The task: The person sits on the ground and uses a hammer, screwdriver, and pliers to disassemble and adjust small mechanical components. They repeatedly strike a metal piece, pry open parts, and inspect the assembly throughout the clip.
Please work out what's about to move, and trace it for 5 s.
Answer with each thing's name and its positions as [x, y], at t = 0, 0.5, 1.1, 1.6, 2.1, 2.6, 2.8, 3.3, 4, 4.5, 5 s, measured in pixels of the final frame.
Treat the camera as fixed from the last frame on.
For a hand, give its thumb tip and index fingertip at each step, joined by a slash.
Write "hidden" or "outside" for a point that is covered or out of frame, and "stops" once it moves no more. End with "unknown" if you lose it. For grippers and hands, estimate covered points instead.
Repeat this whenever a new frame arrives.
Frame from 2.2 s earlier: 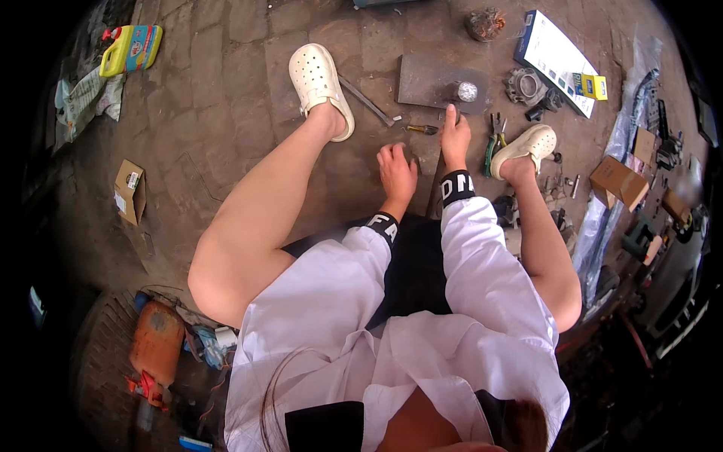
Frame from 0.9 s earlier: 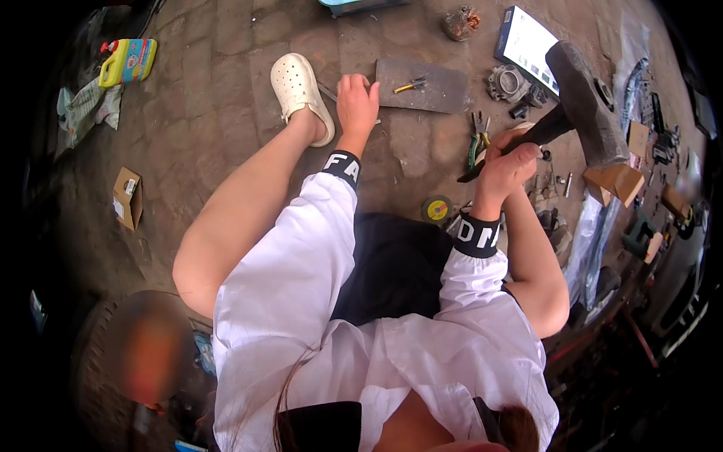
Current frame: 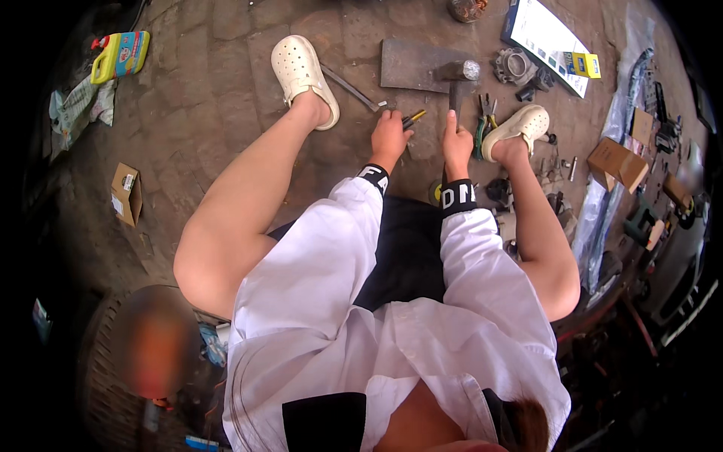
sledgehammer with dark handle: [455, 90] [450, 92] [453, 90] [550, 104] [462, 66] [459, 98] [451, 104] [452, 100] [451, 98] [616, 119] [493, 43]
small black part with brass tube: [411, 120] [392, 95] [423, 63] [423, 63] [423, 63] [423, 63] [426, 61] [432, 53] [429, 70] [414, 75] [414, 75]
left hand: [408, 130]/[399, 122] [396, 107]/[387, 99] [385, 76]/[376, 68] [311, 72]/[308, 74] [308, 68]/[307, 70] [371, 29]/[369, 17] [366, 14]/[368, 8] [404, 52]/[402, 49] [391, 70]/[385, 66] [293, 72]/[289, 72] [301, 71]/[296, 70]
right hand: [448, 112]/[444, 137] [449, 115]/[444, 138] [455, 115]/[447, 138] [511, 118]/[484, 120] [459, 95]/[450, 121] [455, 121]/[448, 145] [449, 126]/[443, 149] [447, 121]/[440, 141] [454, 120]/[441, 141] [569, 131]/[535, 122] [489, 72]/[473, 100]

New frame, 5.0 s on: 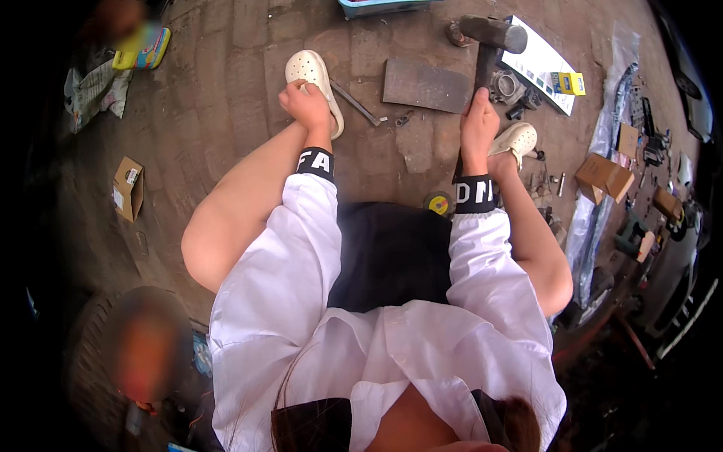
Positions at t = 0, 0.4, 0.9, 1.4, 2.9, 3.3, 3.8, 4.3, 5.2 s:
sledgehammer with dark handle: [486, 66] [519, 103] [499, 114] [513, 111] [417, 117] [412, 117] [408, 112] [433, 131] [433, 131]
small black part with brass tube: [404, 118] [411, 145] [428, 99] [419, 86] [464, 202] [456, 204] [490, 152] [515, 201] [516, 336]
left hand: [313, 84]/[308, 82] [409, 146]/[405, 136] [422, 102]/[418, 97] [404, 91]/[397, 83] [386, 150]/[387, 158] [389, 163]/[384, 173] [385, 190]/[368, 188] [414, 127]/[403, 123] [302, 324]/[284, 316]
right hand: [482, 90]/[467, 116] [509, 131]/[487, 153] [493, 138]/[475, 160] [506, 138]/[486, 160] [417, 151]/[407, 160] [442, 192]/[436, 200] [473, 147]/[462, 147] [508, 176]/[492, 177] [516, 324]/[502, 337]

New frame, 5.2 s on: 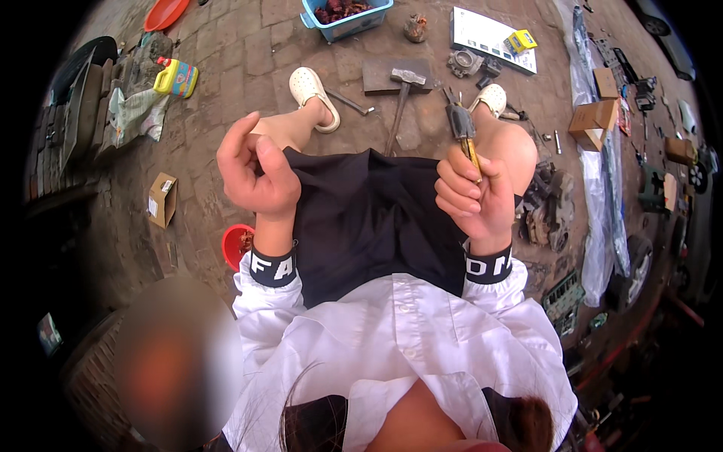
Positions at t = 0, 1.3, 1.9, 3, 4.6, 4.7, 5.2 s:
small black part with brass tube: [463, 131] [381, 162] [380, 162] [382, 91] [373, 122] [360, 136] [359, 113]
green-handled screwdriver: hidden hidden hidden hidden [466, 135] [452, 135] [421, 122]
left hand: [268, 140]/[255, 118] [394, 179]/[389, 136] [384, 174]/[380, 145] [360, 108]/[349, 97] [381, 125]/[383, 129] [368, 138]/[370, 141] [364, 111]/[364, 116]
right hand: [480, 153]/[477, 179] [517, 110]/[510, 108] [402, 159]/[396, 142] [386, 121]/[392, 103] [469, 140]/[462, 147] [458, 137]/[448, 143] [427, 116]/[418, 123]

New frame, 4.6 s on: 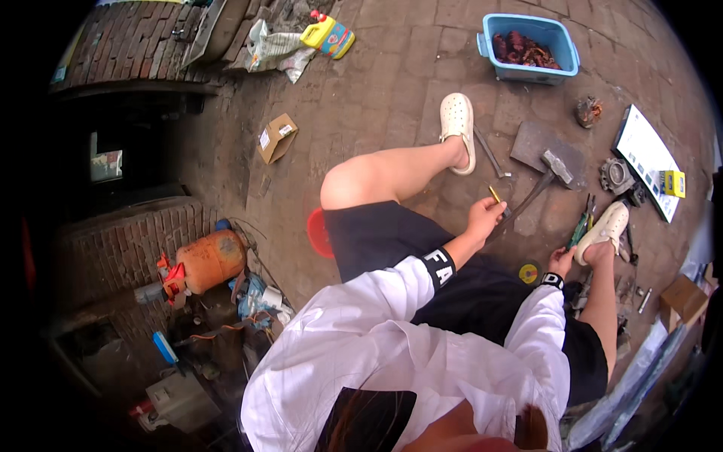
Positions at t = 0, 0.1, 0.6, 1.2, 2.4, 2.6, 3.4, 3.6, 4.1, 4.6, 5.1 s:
small black part with brass tube: [497, 200] [477, 204] [486, 175] [533, 162] [539, 176] [547, 179] [536, 174] [525, 159] [502, 160] [514, 152] [517, 149]
green-handled screwdriver: [575, 237] [564, 230] [543, 208] [603, 174] [543, 201] [550, 203] [542, 197] [533, 180] [510, 173] [554, 176] [554, 171]
left hand: [504, 200]/[504, 203] [486, 205]/[486, 208] [495, 178]/[493, 182] [531, 163]/[533, 165] [538, 177]/[547, 175] [546, 180]/[554, 179] [535, 173]/[542, 172] [525, 162]/[530, 159] [501, 160]/[507, 160] [514, 150]/[516, 151] [515, 153]/[510, 150]
right hand: [575, 244]/[566, 246] [567, 235]/[556, 236] [551, 207]/[539, 207] [609, 194]/[604, 202] unknown

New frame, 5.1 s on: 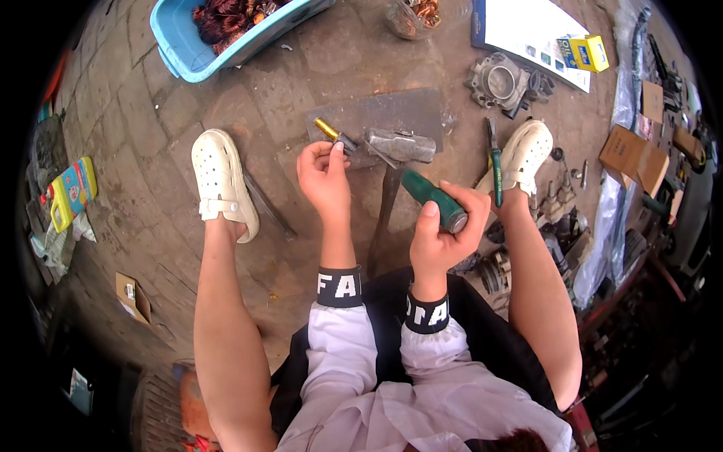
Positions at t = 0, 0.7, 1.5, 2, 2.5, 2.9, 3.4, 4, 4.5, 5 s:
small black part with brass tube: [337, 136] [342, 134] [316, 148] [324, 144] [327, 143] [337, 139] [342, 135] [332, 140] stops
green-handled screwdriver: [416, 185] [410, 184] [406, 182] [400, 185] [402, 185] [412, 186] [414, 184] [404, 180] [404, 179] [396, 174]
left hand: [337, 146]/[329, 143] [355, 142]/[338, 128] [328, 165]/[314, 141] [338, 160]/[312, 144] [343, 160]/[320, 139] [352, 161]/[335, 134] [352, 155]/[343, 136] [345, 156]/[328, 130] [345, 152]/[325, 127] [339, 151]/[327, 138]
right hand: [425, 199]/[447, 186] [416, 195]/[438, 181] [410, 186]/[428, 181] [405, 191]/[424, 184] [409, 187]/[426, 183] [420, 187]/[436, 185] [420, 186]/[436, 182] [409, 183]/[422, 178] [401, 182]/[416, 173] [396, 177]/[416, 169]

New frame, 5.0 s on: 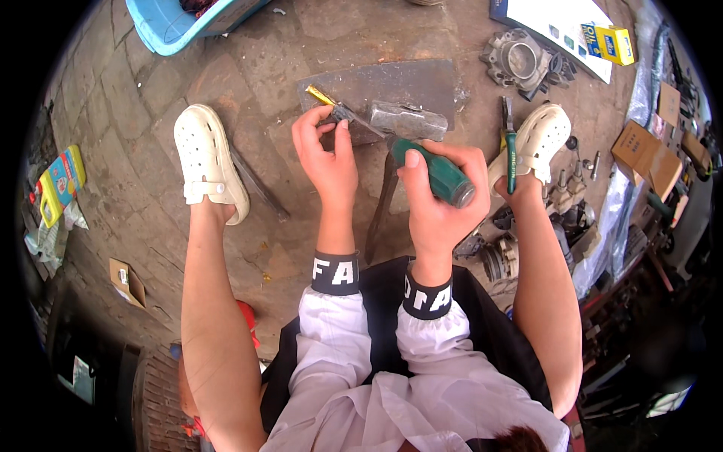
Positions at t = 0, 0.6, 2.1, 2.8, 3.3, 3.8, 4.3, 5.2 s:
sledgehammer with dark handle: [392, 164] [392, 164] [392, 164] [394, 157] [406, 175] [444, 160] [444, 180] [470, 247]
small black part with brass tube: [332, 106] [340, 103] [328, 119] [328, 119] [337, 111] [339, 136] [353, 113] [340, 128]
green-handled screwdriver: [407, 154] [413, 145] [383, 149] [289, 150] [292, 149] stops
left hand: [342, 122]/[329, 107] [348, 118]/[339, 108] [381, 151]/[367, 129] [289, 155]/[270, 147] [327, 110]/[324, 105] [320, 116]/[317, 107] [347, 90]/[347, 85] [333, 186]/[336, 181]
right hand: [406, 157]/[430, 149] [420, 143]/[440, 139] [428, 163]/[439, 161] [381, 174]/[370, 195] [413, 165]/[389, 188] [445, 131]/[429, 156] [446, 145]/[432, 170] [471, 168]/[441, 191]

